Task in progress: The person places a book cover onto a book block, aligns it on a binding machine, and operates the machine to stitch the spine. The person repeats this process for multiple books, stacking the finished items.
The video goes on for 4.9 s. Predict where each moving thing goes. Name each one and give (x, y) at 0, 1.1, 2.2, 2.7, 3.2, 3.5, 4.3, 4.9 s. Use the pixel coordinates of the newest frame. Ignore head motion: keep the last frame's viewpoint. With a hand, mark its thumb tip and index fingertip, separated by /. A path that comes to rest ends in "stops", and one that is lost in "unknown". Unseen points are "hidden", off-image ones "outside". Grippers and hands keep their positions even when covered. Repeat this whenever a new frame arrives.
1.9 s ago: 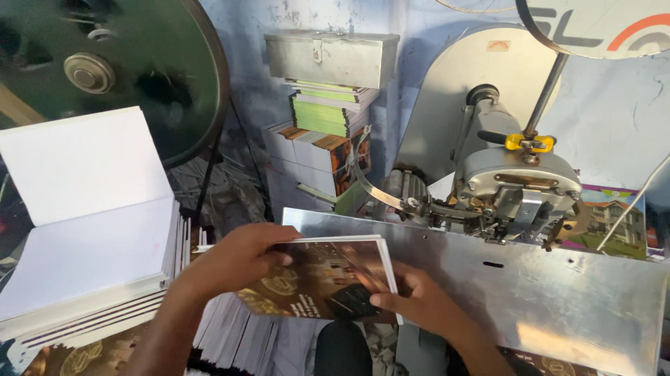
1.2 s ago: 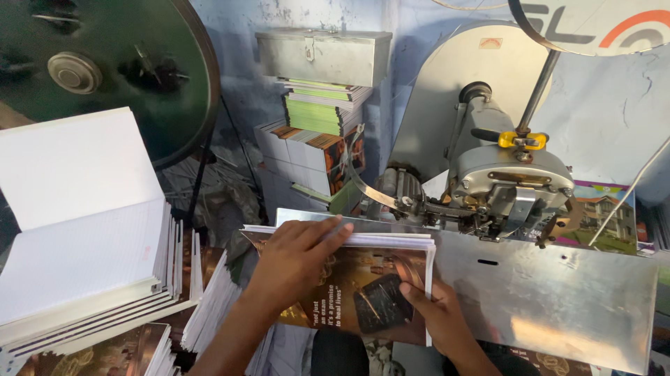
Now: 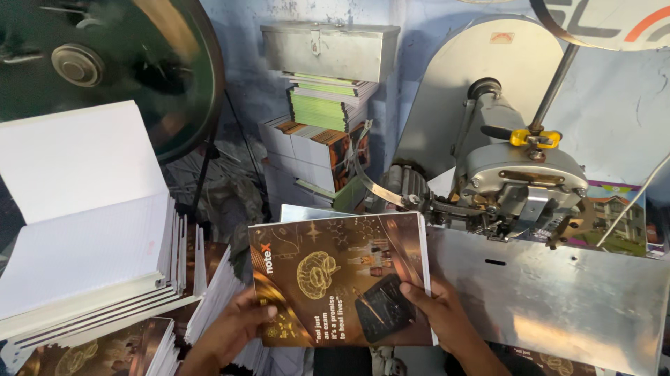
brown noteX notebook: (340, 280) (287, 266) (307, 255) (337, 263) (357, 270) (384, 275) (437, 280) (447, 282)
left hand: (273, 307)/(280, 293) (215, 298)/(224, 287) (245, 213)/(250, 205) (288, 216)/(281, 224) (309, 220)/(293, 223) (334, 225)/(318, 227) (380, 229)/(364, 232) (392, 232)/(372, 233)
right hand: (406, 288)/(397, 270) (378, 325)/(361, 305) (365, 238)/(359, 237) (391, 239)/(407, 260) (415, 244)/(432, 268) (445, 250)/(465, 272) (503, 262)/(535, 254) (513, 265)/(527, 232)

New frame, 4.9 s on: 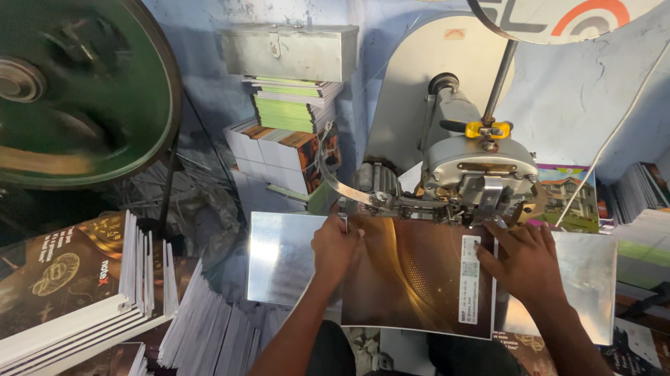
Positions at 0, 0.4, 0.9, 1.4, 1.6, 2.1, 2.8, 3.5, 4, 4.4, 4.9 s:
brown noteX notebook: (419, 275) (419, 275) (445, 276) (465, 277) (468, 278) (475, 280) (505, 282) (523, 286) (532, 289) (533, 290) (550, 292)
left hand: (362, 231)/(343, 234) (362, 233)/(358, 223) (384, 240)/(388, 230) (406, 240)/(407, 236) (409, 239)/(411, 235) (414, 241)/(415, 237) (434, 249)/(439, 242) (450, 255)/(455, 241) (457, 260)/(463, 246) (462, 257)/(467, 238) (475, 284)/(475, 242)
right hand: (479, 252)/(489, 219) (479, 254)/(489, 221) (471, 254)/(482, 221) (485, 255)/(497, 221) (488, 254)/(501, 221) (493, 255)/(504, 221) (476, 237)/(480, 225) (491, 238)/(497, 228) (498, 241)/(505, 227) (503, 249)/(527, 246) (543, 271)/(540, 222)

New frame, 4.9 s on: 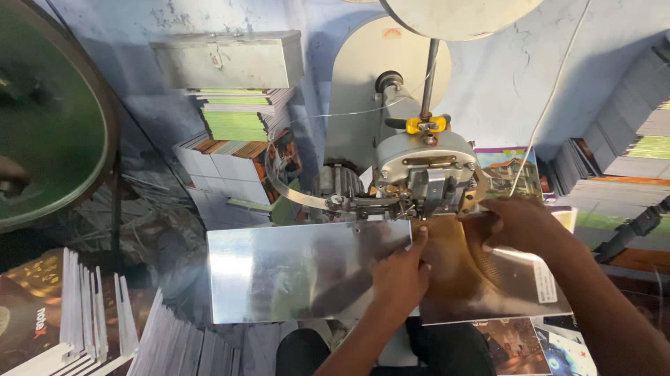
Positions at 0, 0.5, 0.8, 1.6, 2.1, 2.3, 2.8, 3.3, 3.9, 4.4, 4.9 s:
brown noteX notebook: (494, 267) (535, 250) (546, 249) (597, 259) (587, 236) (615, 243) (669, 270) (627, 295) (566, 296) hidden hidden
left hand: (428, 270)/(423, 230) (504, 290)/(484, 254) (561, 299)/(526, 272) (547, 252)/(562, 253) (519, 219)/(531, 215) (557, 245)/(554, 220) (533, 234)/(521, 217) (491, 250)/(481, 226) (489, 255)/(478, 230) (484, 255)/(478, 230) (462, 262)/(460, 236)
right hand: (488, 248)/(481, 203) (535, 244)/(538, 227) (585, 265)/(591, 255) (541, 331)/(574, 282) (619, 329)/(611, 308) (628, 342)/(626, 326) (667, 356)/outside (630, 353)/(634, 351) (544, 319)/(546, 315) (552, 312)/(562, 306) (487, 261)/(497, 236)

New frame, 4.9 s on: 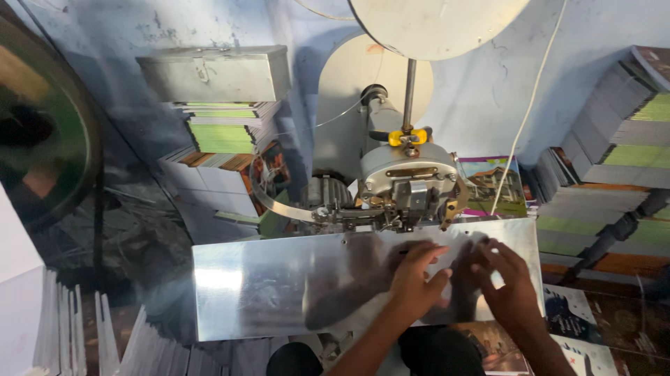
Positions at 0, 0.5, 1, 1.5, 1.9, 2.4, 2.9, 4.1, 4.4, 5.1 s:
brown noteX notebook: (16, 282) (16, 282) (16, 282) (16, 282) (16, 282) (16, 282) outside outside outside outside
left hand: (449, 272)/(447, 246) (351, 282)/(349, 262) (279, 278)/(278, 260) (159, 257)/(157, 242) (114, 259)/(110, 246) (94, 225)/(83, 220) (45, 250)/(34, 246) (32, 348)/(28, 356) outside outside
right hand: (475, 270)/(483, 245) (401, 282)/(397, 257) (330, 284)/(321, 262) (286, 277)/(271, 251) (280, 275)/(268, 246) (280, 275)/(270, 246) stops

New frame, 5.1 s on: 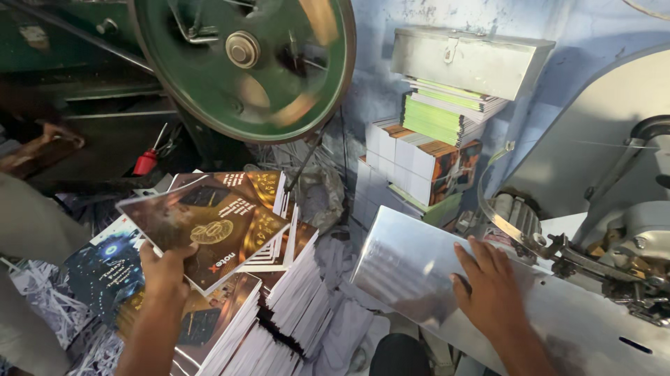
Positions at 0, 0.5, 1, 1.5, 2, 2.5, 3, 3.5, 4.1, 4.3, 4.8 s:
brown noteX notebook: (204, 228) (269, 224) (350, 279) (399, 280) (409, 284) (410, 278) (404, 279) (372, 253) (366, 229) (368, 227) (409, 225)
left hand: (193, 247)/(165, 233) (235, 242)/(234, 192) (322, 265)/(357, 219) (356, 249)/(393, 212) (367, 250)/(387, 224) (337, 242)/(340, 232) (335, 304)/(342, 287) (313, 293)/(319, 275) (292, 244)/(299, 227) (286, 216)/(298, 215) (309, 177)/(332, 185)
right hand: (454, 277)/(459, 245) (454, 275)/(459, 245) (447, 274)/(448, 243) (459, 291)/(450, 272) (465, 297)/(457, 279) (471, 296)/(463, 278) (462, 294)/(455, 277) (456, 289)/(451, 257) (455, 301)/(440, 287) (446, 297)/(434, 283) (468, 278)/(455, 258)

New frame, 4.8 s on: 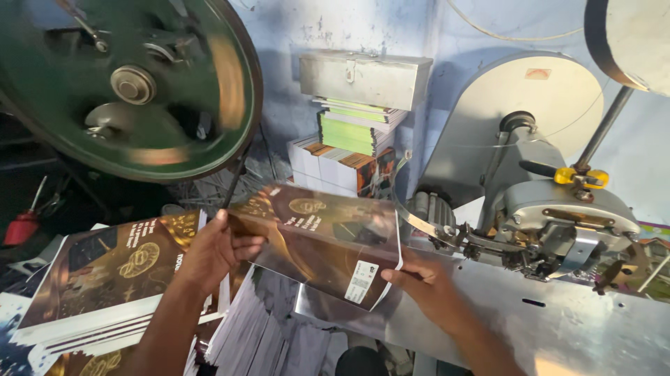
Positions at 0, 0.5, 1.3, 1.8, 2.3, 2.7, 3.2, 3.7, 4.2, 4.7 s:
brown noteX notebook: (319, 240) (335, 268) (358, 291) (392, 295) (428, 307) (454, 313) (472, 319) (479, 323) (480, 323) (509, 329)
left hand: (222, 210)/(250, 214) (280, 225)/(285, 219) (314, 241)/(300, 242) (344, 249)/(324, 248) (377, 258)/(359, 253) (399, 264)/(384, 261) (417, 270)/(400, 265) (422, 273)/(406, 267) (422, 279)/(417, 256) (448, 282)/(444, 257)
right hand: (388, 277)/(375, 261) (399, 260)/(392, 257) (422, 265)/(431, 288) (461, 273)/(468, 295) (504, 284)/(509, 308) (532, 289)/(537, 312) (555, 301)/(568, 277) (563, 306)/(567, 277) (562, 307)/(566, 278) (551, 303)/(564, 275)

